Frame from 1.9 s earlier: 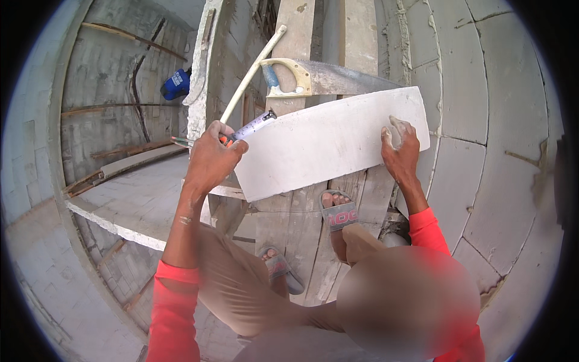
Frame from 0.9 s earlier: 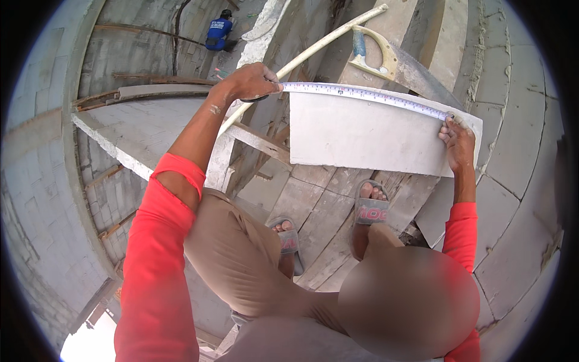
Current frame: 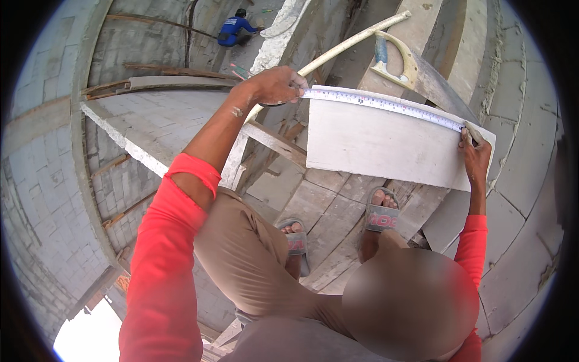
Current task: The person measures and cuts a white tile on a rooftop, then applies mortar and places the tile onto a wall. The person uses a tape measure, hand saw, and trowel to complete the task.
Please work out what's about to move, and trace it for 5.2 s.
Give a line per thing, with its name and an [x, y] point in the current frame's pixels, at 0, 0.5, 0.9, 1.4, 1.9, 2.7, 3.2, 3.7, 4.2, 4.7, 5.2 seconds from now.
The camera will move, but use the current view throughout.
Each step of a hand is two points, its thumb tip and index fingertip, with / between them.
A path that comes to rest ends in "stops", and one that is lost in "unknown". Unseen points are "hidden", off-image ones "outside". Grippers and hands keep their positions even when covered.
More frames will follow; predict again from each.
orange and black tape measure: [279, 98] [285, 95] [273, 159] [258, 147] [247, 206] [225, 168] stops
hand saw with cream and blue handle: [427, 80] [427, 80] [427, 80] [427, 80] [395, 47] [428, 60] [452, 56] [448, 58] [453, 53] [440, 52] [460, 20]
long cream plastic pipe: [257, 109] [257, 109] [257, 109] [257, 109] [257, 109] [243, 121] [270, 84] [272, 82] [274, 82] [260, 88] [260, 88]
left hand: [303, 94]/[302, 94] [302, 93]/[299, 96] [290, 161]/[284, 163] [277, 130]/[280, 137] [249, 198]/[244, 198] [243, 151]/[226, 141] [268, 109]/[257, 92] [277, 89]/[269, 78] [273, 91]/[266, 80] [313, 84]/[319, 97] [320, 86]/[322, 104]
right hand: [464, 132]/[466, 124] [468, 139]/[466, 125] [448, 200]/[449, 179] [472, 134]/[469, 114] [379, 64]/[393, 55] [397, 62]/[408, 58] [417, 42]/[425, 34] [416, 46]/[423, 38] [420, 32]/[429, 25] [399, 35]/[406, 22] outside

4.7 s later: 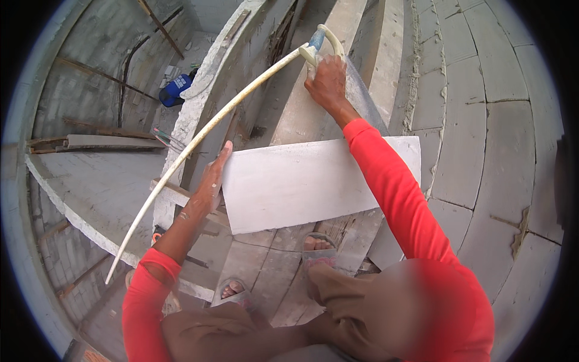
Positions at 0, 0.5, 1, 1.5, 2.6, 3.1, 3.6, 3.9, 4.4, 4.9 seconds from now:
large white rectangular tile block: [321, 181] [322, 184] [278, 220] [278, 220] [326, 177] [331, 134] [322, 115] [341, 124] [339, 119] [342, 118]
hand saw with cream and blue handle: [353, 86] [369, 49] [324, 114] [262, 178] [420, 150] [425, 111] [384, 145] [374, 159] [367, 174] [366, 157]
left hand: [227, 145]/[236, 156] [234, 146]/[239, 163] [204, 121]/[228, 134] [235, 223]/[244, 208] [229, 160]/[234, 170] [224, 116]/[228, 125] [221, 86]/[195, 92] [363, 90]/[352, 72] [362, 82]/[351, 78] [364, 85]/[353, 80]
right hand: [311, 79]/[317, 65] [319, 30]/[320, 17] [306, 192]/[274, 179] [276, 257]/[246, 248] [420, 179]/[422, 186] [424, 139]/[423, 144] [400, 193]/[390, 211] [389, 215]/[383, 230] [383, 232]/[383, 227] [383, 224]/[384, 216]

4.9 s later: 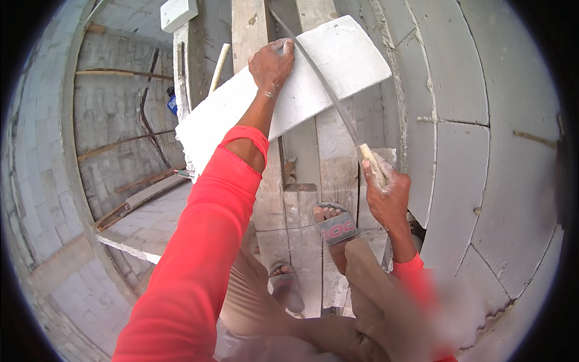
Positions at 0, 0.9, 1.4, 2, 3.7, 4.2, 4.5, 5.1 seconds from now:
hand saw with cream and blue handle: [339, 109] [343, 121] [342, 119] [341, 117] [348, 115] [361, 151] [358, 146] [362, 125]
left hand: [292, 42]/[285, 43] [292, 41]/[286, 42] [311, 50]/[303, 48] [187, 130]/[194, 134] [200, 129]/[208, 147] [202, 124]/[207, 142] [198, 123]/[208, 130] [196, 120]/[200, 121]
right hand: [370, 180]/[374, 168] [370, 172]/[374, 163] [365, 172]/[367, 170] [357, 172]/[362, 163] [373, 188]/[379, 179] [375, 200]/[379, 189] [368, 196]/[375, 184] [360, 189]/[364, 194]

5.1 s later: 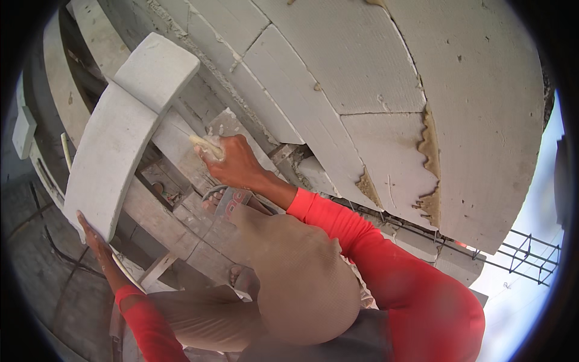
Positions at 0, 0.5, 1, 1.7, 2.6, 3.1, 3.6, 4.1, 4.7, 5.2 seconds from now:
large white rectangular tile block: [118, 136] [123, 133] [123, 130] [122, 129] [126, 125] stops
hand saw with cream and blue handle: [176, 113] [153, 103] [191, 129] [168, 113] [181, 117] [140, 89] [155, 99] [189, 128] [159, 100] [208, 135]
left hand: [80, 214]/[86, 213] [83, 209]/[99, 221] [81, 208]/[99, 219] [81, 211]/[97, 224] [84, 205]/[101, 219] [86, 200]/[103, 215] [85, 200]/[101, 214] stops
right hand: [211, 160]/[222, 162] [212, 144]/[214, 138] [234, 157]/[234, 149] [225, 155]/[226, 148] [229, 142]/[233, 138] [188, 115]/[189, 106] [209, 133]/[212, 121] [230, 150]/[229, 138] [207, 137]/[208, 125] [250, 168]/[250, 157]

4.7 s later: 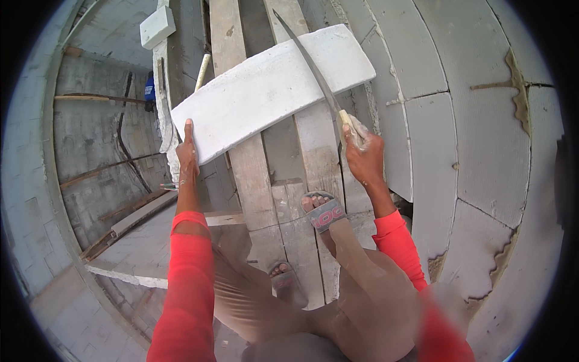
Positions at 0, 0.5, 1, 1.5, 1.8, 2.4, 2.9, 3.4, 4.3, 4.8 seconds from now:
hand saw with cream and blue handle: [326, 91] [346, 146] [353, 152] [343, 121] [354, 150] [322, 77] [331, 104] [346, 152] [327, 97] [329, 100]
left hand: [189, 121]/[192, 142] [190, 122]/[195, 143] [196, 122]/[200, 143] [197, 122]/[201, 141] [196, 122]/[200, 141] [192, 121]/[195, 142] [190, 121]/[191, 141] [191, 119]/[189, 134] stops
right hand: [350, 149]/[354, 139] [364, 195]/[368, 186] [371, 196]/[374, 188] [371, 178]/[373, 173] [375, 190]/[378, 183] [354, 140]/[357, 139] [356, 166]/[358, 157] [362, 187]/[364, 178] [347, 150]/[350, 145] [346, 159]/[350, 149]

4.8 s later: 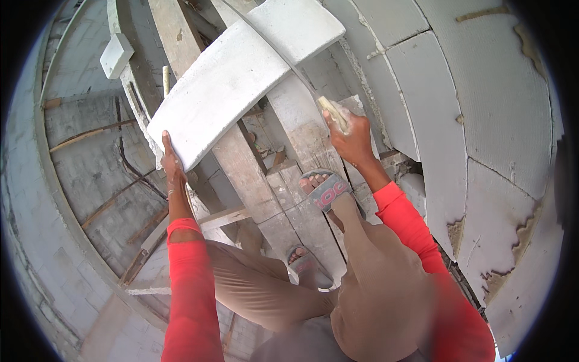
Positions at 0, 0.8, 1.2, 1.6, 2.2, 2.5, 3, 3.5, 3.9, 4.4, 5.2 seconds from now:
large white rectangular tile block: [237, 74] [236, 72] [237, 69] [237, 69] [237, 66] [238, 66] [224, 62] [231, 98] [232, 97] [228, 98] [225, 98]
hand saw with cream and blue handle: [297, 72] [304, 80] [306, 82] [318, 98] [270, 41] [285, 56] [289, 51] [307, 116] [311, 120] [281, 93] [276, 87]
left hand: [166, 133]/[175, 142] [166, 131]/[174, 143] [166, 127]/[174, 144] [167, 127]/[175, 142] [164, 124]/[176, 138] [164, 122]/[175, 137] [166, 128]/[174, 142] [173, 172]/[183, 173] stops
right hand: [333, 131]/[335, 119] [338, 134]/[340, 123] [336, 123]/[337, 114] [340, 131]/[342, 122] [318, 102]/[322, 95] [323, 106]/[327, 100] [326, 90]/[328, 86] [335, 141]/[334, 129] [341, 152]/[342, 139] [328, 142]/[330, 131] [326, 133]/[328, 124]

